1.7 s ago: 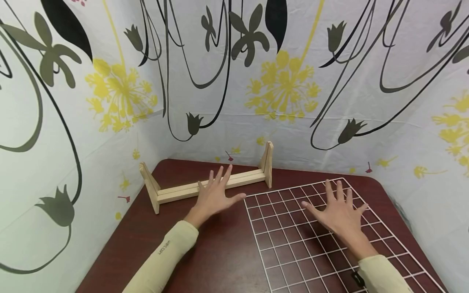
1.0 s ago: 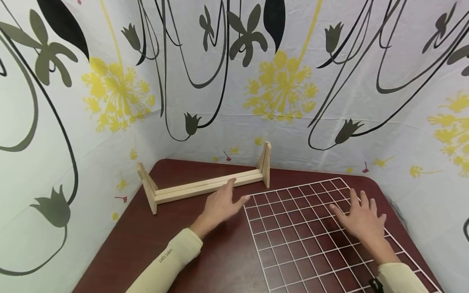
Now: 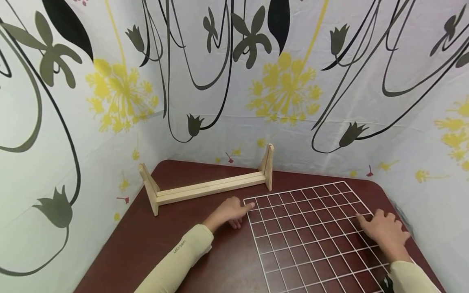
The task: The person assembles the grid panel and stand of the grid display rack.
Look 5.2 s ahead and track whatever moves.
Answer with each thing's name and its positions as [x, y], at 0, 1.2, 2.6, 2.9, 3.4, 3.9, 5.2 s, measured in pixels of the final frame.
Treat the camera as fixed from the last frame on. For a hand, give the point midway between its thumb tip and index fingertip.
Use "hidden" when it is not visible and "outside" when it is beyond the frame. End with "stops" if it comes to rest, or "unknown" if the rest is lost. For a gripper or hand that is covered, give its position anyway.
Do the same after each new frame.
white wire grid panel: [324, 248] [325, 246] [327, 237] [325, 232] [319, 218] [306, 202] [296, 169]
left hand: [252, 211] [251, 208] [251, 193] [250, 184] [243, 163] [228, 141] [209, 98]
right hand: [373, 213] [383, 222] unknown

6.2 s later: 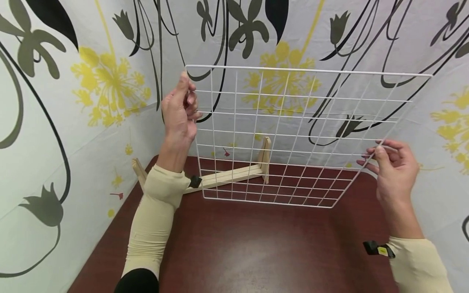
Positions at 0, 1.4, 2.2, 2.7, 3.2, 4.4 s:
white wire grid panel: [283, 152] [283, 151] [288, 149] [288, 150] [289, 151] [301, 150]
left hand: [193, 83] [198, 83] [194, 85] [193, 85] [193, 85] [174, 107]
right hand: [383, 144] [387, 157] [281, 141] [277, 123] [278, 120] [290, 118]

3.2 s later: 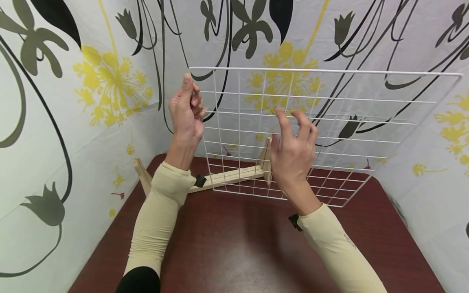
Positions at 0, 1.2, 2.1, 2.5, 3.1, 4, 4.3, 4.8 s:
white wire grid panel: [293, 151] [305, 151] [307, 153] [309, 154] [315, 152] [314, 156] stops
wooden rack stand: [210, 181] [210, 181] [210, 182] [212, 182] [222, 177] [242, 176] [251, 177] [262, 178]
left hand: [197, 85] [177, 106] [144, 153] [145, 156] [160, 147] [185, 142] [195, 141] [207, 142]
right hand: [282, 120] [294, 119] [296, 119] [295, 119] [302, 120] [303, 126] stops

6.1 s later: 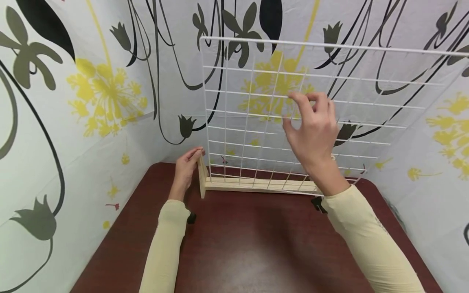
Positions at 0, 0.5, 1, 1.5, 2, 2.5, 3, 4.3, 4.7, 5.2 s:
white wire grid panel: [303, 133] [289, 107] [279, 78] [276, 76] [278, 81] [276, 79] [273, 81] [272, 92] [271, 94] [271, 97]
right hand: [294, 104] [290, 67] [283, 35] [280, 34] [282, 42] [279, 40] [277, 42] [272, 56] [271, 59] [271, 64]

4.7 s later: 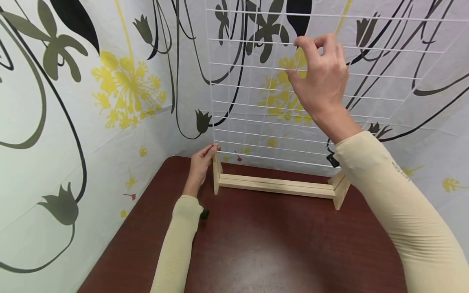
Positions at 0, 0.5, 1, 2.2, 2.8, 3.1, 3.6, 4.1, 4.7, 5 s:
white wire grid panel: [295, 92] [295, 94] [289, 100] [288, 106] stops
left hand: [221, 146] [221, 146] [220, 145] [221, 145] [221, 145] [220, 144] [208, 101] [215, 74] [215, 79] [216, 78]
right hand: [298, 53] [298, 59] [289, 65] [284, 73] [284, 73] [285, 74] [286, 74] [288, 76] [350, 80] [440, 51]

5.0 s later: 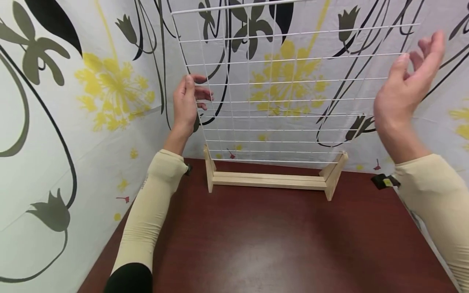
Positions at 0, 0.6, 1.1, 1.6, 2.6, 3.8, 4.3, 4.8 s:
white wire grid panel: [276, 100] [277, 101] [278, 102] [278, 101] [278, 101] [277, 102] [276, 102] [280, 116]
left hand: [202, 77] [204, 76] [204, 75] [204, 77] [204, 77] [204, 78] [204, 78] [213, 83]
right hand: [414, 44] [384, 77] [386, 77] [386, 77] [386, 78] [384, 81] [386, 81] [375, 104]

